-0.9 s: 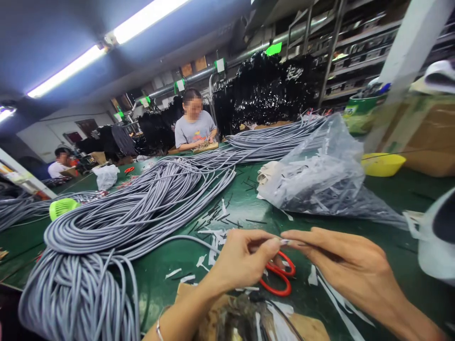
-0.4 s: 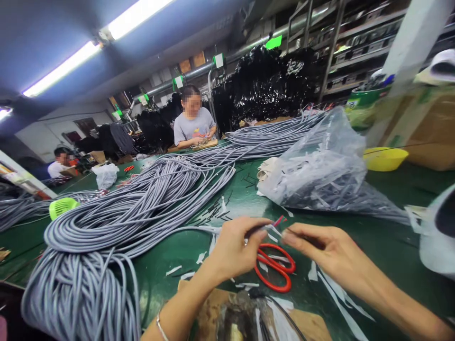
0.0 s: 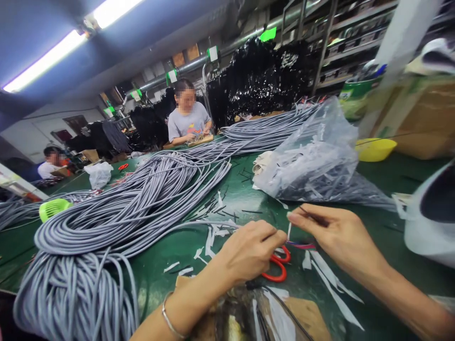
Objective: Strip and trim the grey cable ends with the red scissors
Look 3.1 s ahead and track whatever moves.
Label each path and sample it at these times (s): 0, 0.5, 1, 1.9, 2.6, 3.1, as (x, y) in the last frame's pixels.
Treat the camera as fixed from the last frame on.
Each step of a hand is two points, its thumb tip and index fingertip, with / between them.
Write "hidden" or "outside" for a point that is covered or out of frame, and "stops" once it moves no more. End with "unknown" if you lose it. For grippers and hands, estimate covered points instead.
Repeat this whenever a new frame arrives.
grey cable with stripped end: (210, 223) (202, 227) (196, 224) (199, 230) (199, 233) (199, 236)
small black thread snips: (314, 219) (304, 224) (298, 228) (296, 212) (307, 237) (295, 229)
left hand: (263, 241)/(279, 244) (252, 221)/(264, 212) (247, 223)/(263, 234) (262, 235)/(278, 230) (272, 220)/(279, 226) (281, 226)/(275, 225)
right hand: (276, 213)/(290, 230) (279, 226)/(291, 242) (306, 225)/(303, 232) (291, 217)/(284, 230) (273, 228)/(264, 229) (266, 225)/(277, 242)

